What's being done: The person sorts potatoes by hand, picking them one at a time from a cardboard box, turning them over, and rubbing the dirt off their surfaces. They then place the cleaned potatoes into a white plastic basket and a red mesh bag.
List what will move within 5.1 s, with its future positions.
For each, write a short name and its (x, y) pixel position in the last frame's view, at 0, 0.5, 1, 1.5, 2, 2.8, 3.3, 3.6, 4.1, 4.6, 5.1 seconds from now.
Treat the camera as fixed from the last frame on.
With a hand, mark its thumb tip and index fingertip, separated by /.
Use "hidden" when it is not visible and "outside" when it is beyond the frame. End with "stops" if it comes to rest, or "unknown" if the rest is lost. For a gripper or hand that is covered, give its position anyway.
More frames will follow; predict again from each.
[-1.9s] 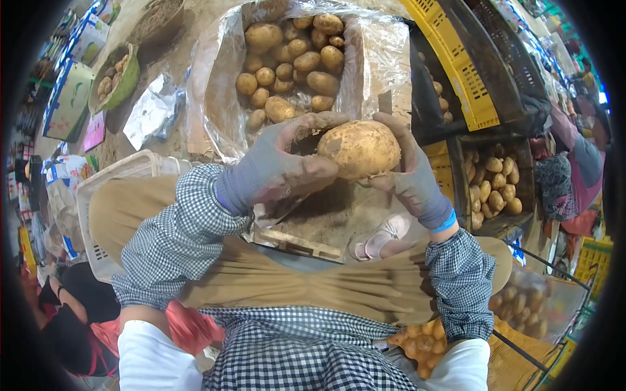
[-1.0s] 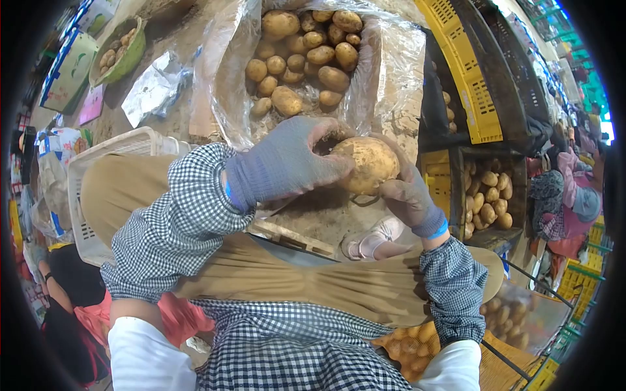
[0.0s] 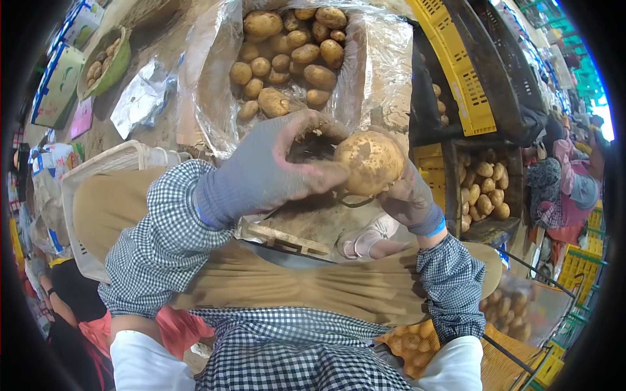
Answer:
large oval potato: (369, 163) (363, 170) (550, 164) hidden hidden hidden hidden hidden hidden hidden hidden
large oblong potato: (274, 102) (274, 102) (274, 102) (274, 102) (282, 107) (353, 142) (342, 144) (337, 150) (334, 152) (347, 157) (368, 151)
small metal scraper with loop handle: hidden hidden hidden hidden (443, 154) (416, 143) (395, 135) (379, 138) (354, 145) (331, 151) hidden
left hand: (345, 178)/(332, 135) (329, 162)/(328, 141) (276, 77)/(280, 70) (241, 68)/(241, 60) (273, 114)/(286, 90) (359, 154)/(349, 104) (321, 110)/(356, 128) (313, 118)/(348, 132) (314, 132)/(335, 128) (334, 172)/(345, 123) (343, 164)/(320, 108)
right hand: (396, 190)/(371, 128) (389, 198)/(365, 133) (562, 194)/(553, 163) (583, 274)/(584, 265) (466, 136)/(449, 130) (362, 180)/(372, 132) (393, 158)/(403, 122) (364, 163)/(363, 131) (362, 168)/(365, 136) (374, 152)/(356, 135) (399, 156)/(381, 133)

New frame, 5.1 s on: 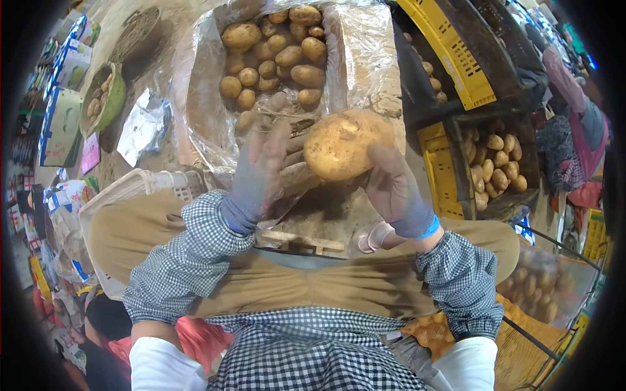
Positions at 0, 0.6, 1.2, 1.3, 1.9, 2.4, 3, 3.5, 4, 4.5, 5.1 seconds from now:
large oblong potato: (347, 145) (356, 143) (339, 156) (339, 158) (342, 162) (333, 153) (331, 157) (325, 160) (327, 156) (331, 156) (334, 162)
small metal scraper with loop handle: hidden hidden hidden hidden (377, 133) (368, 135) (353, 141) (348, 139) (320, 160) (381, 115) hidden
left hand: (317, 164)/(293, 110) (322, 157)/(310, 117) (339, 189)/(321, 127) (337, 197)/(320, 128) (338, 200)/(318, 131) (337, 183)/(305, 129) (332, 184)/(311, 132) (320, 184)/(316, 135) (326, 184)/(309, 134) (329, 168)/(312, 138) (326, 172)/(315, 136)
right hand: (378, 144)/(361, 123) (365, 174)/(376, 118) (353, 188)/(358, 125) (357, 184)/(355, 127) (382, 141)/(373, 120) (363, 165)/(364, 129) (359, 164)/(358, 132) (344, 170)/(342, 138) (337, 177)/(334, 145) (379, 147)/(375, 125) (368, 140)/(346, 143)

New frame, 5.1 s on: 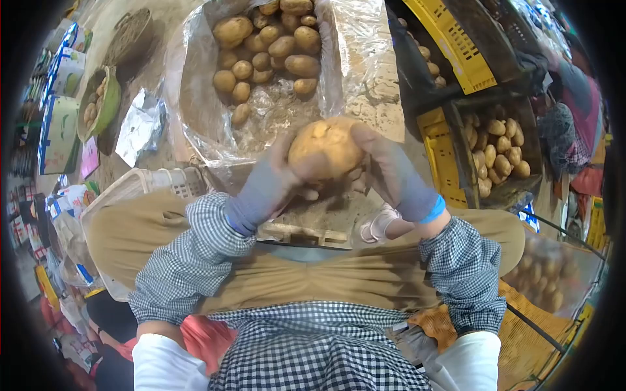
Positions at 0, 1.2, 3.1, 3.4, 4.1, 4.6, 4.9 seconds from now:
medium yellow potato: hidden hidden (329, 86) (340, 130) (331, 146) (324, 153) (308, 138)
small metal scraper with loop handle: hidden hidden (406, 66) hidden hidden hidden (359, 108)
left hand: (319, 160)/(308, 124) (311, 172)/(297, 100) (324, 108)/(326, 68) (312, 149)/(332, 95) (313, 154)/(305, 126) (296, 142)/(308, 119) (278, 119)/(318, 120)
right hand: (363, 126)/(341, 130) (345, 179)/(350, 114) (391, 102)/(394, 81) (355, 142)/(350, 110) (346, 153)/(341, 122) (339, 167)/(336, 123) (368, 149)/(367, 99)

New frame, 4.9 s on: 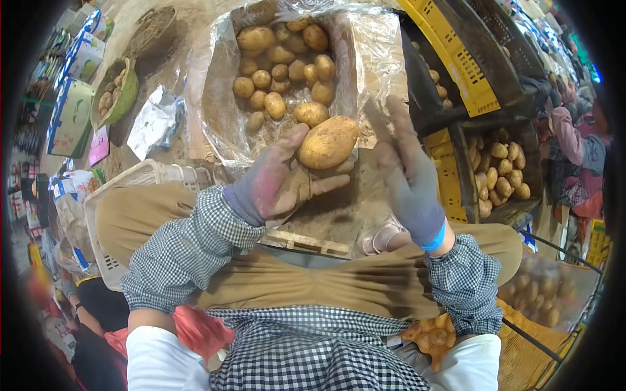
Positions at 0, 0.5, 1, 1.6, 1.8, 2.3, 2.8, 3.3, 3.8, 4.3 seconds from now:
medium yellow potato: (328, 143) (328, 149) (328, 154) (342, 145) (336, 143) (328, 140) (329, 140) (342, 154) (348, 148) (347, 150)
small metal scraper with loop handle: (376, 119) (320, 160) (346, 140) (352, 136) (353, 135) (358, 131) (374, 130) hidden hidden hidden
left hand: (304, 123)/(337, 129) (303, 131)/(334, 133) (335, 181)/(327, 129) (342, 174)/(328, 117) (343, 172)/(327, 118) (336, 163)/(318, 123) (328, 161)/(317, 120) (340, 172)/(338, 129) (335, 180)/(329, 130) (326, 155)/(325, 126)
right hand: (382, 156)/(383, 112) (348, 177)/(337, 143) (352, 166)/(347, 131) (360, 159)/(350, 122) (370, 154)/(367, 115) (369, 161)/(368, 127) (373, 160)/(374, 121) (356, 168)/(350, 132) (370, 155)/(352, 131) (369, 150)/(351, 135)

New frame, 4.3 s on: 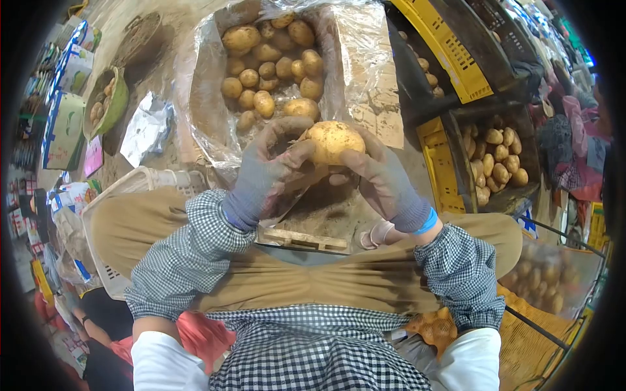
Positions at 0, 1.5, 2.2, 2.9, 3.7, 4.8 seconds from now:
smooth oval potato: (263, 104) (273, 98) (323, 118) (315, 137) (330, 128) (334, 138)
small metal scraper with loop handle: hidden (441, 100) (444, 90) (295, 159) hidden hidden
left hand: (311, 150)/(310, 120) (281, 109)/(272, 107) (328, 133)/(330, 110) (287, 117)/(320, 128) (334, 164)/(309, 102) (324, 163)/(318, 112)
right hand: (355, 142)/(338, 127) (454, 118)/(449, 107) (452, 109)/(436, 96) (326, 174)/(317, 146) (352, 136)/(335, 125) (348, 179)/(349, 105)

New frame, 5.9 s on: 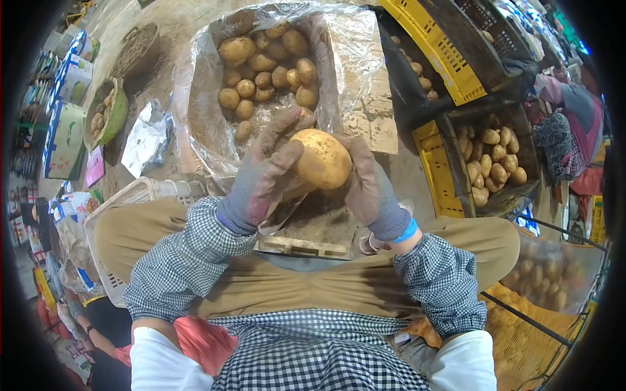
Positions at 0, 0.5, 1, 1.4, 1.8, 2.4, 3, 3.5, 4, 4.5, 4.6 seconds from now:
smooth oval potato: (321, 158) (486, 53) hidden hidden hidden hidden hidden hidden hidden hidden hidden
large lumpy potato: (300, 118) (300, 118) (302, 119) (310, 110) (300, 155) (300, 153) (302, 157) (302, 155) (304, 157) (308, 159) (312, 160)
small metal scraper with loop handle: hidden hidden hidden (383, 97) (303, 166) (300, 157) (298, 169) (295, 174) (332, 130) (334, 141) (348, 129)
left hand: (300, 143)/(299, 116) (270, 94)/(261, 82) (301, 129)/(306, 105) (304, 87)/(331, 97) (276, 124)/(320, 137) (276, 135)/(307, 136) (279, 140)/(311, 141) (274, 144)/(305, 144) (284, 142)/(318, 141) (280, 141)/(315, 138) (285, 142)/(316, 137)
right hand: (367, 140)/(325, 138) (504, 47)/(480, 46) (511, 67)/(489, 54) (386, 115)/(386, 96) (316, 181)/(309, 149) (308, 175)/(305, 148) (308, 184)/(303, 157) (304, 190)/(297, 163) (328, 162)/(326, 143) (342, 158)/(341, 137) (349, 152)/(349, 127)

